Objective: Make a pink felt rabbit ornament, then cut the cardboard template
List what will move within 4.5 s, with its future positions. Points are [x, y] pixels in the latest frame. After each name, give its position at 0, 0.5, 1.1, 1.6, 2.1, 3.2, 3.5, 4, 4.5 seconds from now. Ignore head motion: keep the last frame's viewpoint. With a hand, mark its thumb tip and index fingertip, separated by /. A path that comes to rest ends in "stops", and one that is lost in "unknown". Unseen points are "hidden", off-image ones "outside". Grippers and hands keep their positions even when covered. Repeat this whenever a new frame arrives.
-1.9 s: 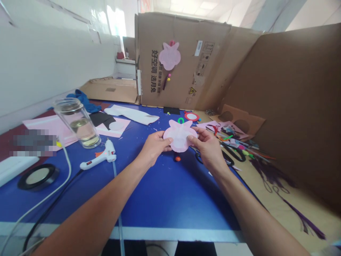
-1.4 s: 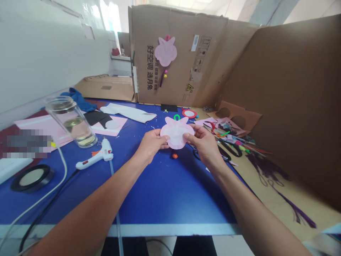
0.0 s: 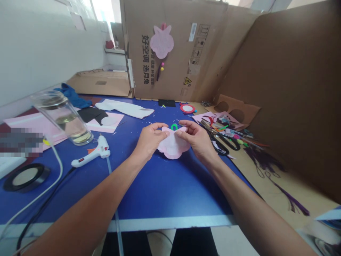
left hand: [171, 133]/[169, 128] [170, 132]/[167, 127] [169, 131]/[168, 128] [170, 134]/[169, 130] [169, 134]/[168, 129] [169, 134]/[167, 129] [169, 134]/[167, 129] [169, 133]/[167, 129] [170, 133]/[169, 136]

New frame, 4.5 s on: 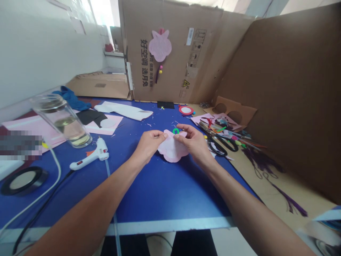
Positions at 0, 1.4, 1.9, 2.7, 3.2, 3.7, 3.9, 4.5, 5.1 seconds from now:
pink felt rabbit ornament with green loop: [172, 148] [173, 143] [172, 139] [169, 127] [172, 126] stops
left hand: [169, 134]/[168, 138] [170, 134]/[167, 139] [169, 132]/[166, 137] [163, 125]/[162, 131] [164, 129]/[165, 131] [166, 130]/[166, 131] [165, 130]/[164, 132] [165, 125]/[163, 133] [166, 130]/[164, 133]

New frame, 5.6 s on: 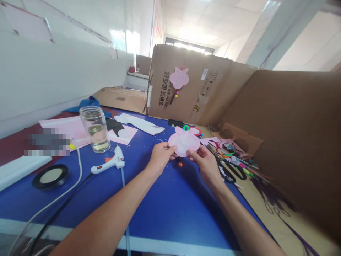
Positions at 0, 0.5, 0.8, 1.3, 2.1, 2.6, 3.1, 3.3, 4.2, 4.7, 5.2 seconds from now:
pink felt rabbit ornament with green loop: [184, 142] [173, 136] [173, 137] [172, 139] [172, 140] [170, 138] [168, 135] [167, 135] [164, 134] [170, 117] [174, 80]
pink felt rabbit ornament with red loop: [179, 78] [179, 78] [179, 78] [178, 79] [181, 71] [203, 66] [201, 120] [187, 131] [176, 135] [181, 116] [183, 80]
left hand: [177, 146]/[176, 148] [168, 142]/[170, 143] [168, 143]/[170, 144] [169, 143]/[170, 146] [169, 143]/[169, 147] [168, 142]/[168, 144] [166, 139]/[166, 142] [167, 138]/[167, 142] [172, 140]/[172, 141] [170, 142]/[169, 143] [171, 144]/[170, 145]
right hand: [189, 149]/[189, 145] [191, 114]/[196, 113] [186, 96]/[191, 94] [183, 84]/[187, 81] [185, 73]/[189, 72] [207, 72]/[212, 71] [209, 122]/[213, 123] [196, 131]/[200, 134] [182, 136]/[186, 138] [188, 117]/[194, 120] [189, 83]/[193, 83]

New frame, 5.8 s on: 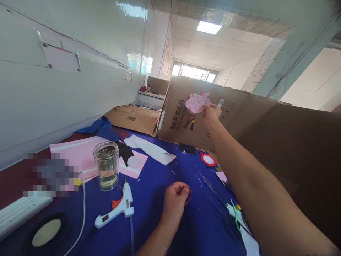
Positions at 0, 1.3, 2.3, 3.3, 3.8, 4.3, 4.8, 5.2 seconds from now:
left hand: [191, 188]/[190, 190] [193, 190]/[191, 192] [192, 192]/[191, 194] [190, 189]/[190, 189] [190, 187]/[187, 185] [186, 185]/[184, 180] [186, 189]/[191, 188] [182, 190]/[184, 193]
right hand: [202, 106]/[208, 105] [206, 110]/[211, 112] unknown

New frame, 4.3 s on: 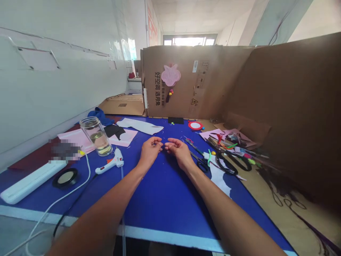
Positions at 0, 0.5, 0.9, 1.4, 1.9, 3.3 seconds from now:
left hand: [162, 144]/[161, 141] [163, 147]/[167, 146] [162, 149]/[163, 151] stops
right hand: [166, 146]/[167, 141] [168, 148]/[168, 140] [166, 151]/[163, 143] [166, 151]/[161, 143] [165, 149]/[163, 144] [165, 147]/[165, 151]

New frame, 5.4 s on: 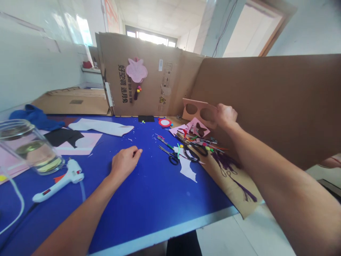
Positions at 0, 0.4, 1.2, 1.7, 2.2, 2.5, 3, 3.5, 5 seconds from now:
cardboard template with two round holes: hidden [197, 95] [135, 131] [134, 130] [137, 132] [136, 132] [126, 132] [124, 139] [128, 145]
left hand: [139, 150]/[136, 159] [141, 150]/[139, 156] [134, 141]/[136, 137] [132, 141]/[134, 136] [133, 142]/[136, 138] [135, 144]/[136, 137] [132, 143]/[132, 135] [134, 145]/[135, 137] [133, 146]/[133, 139]

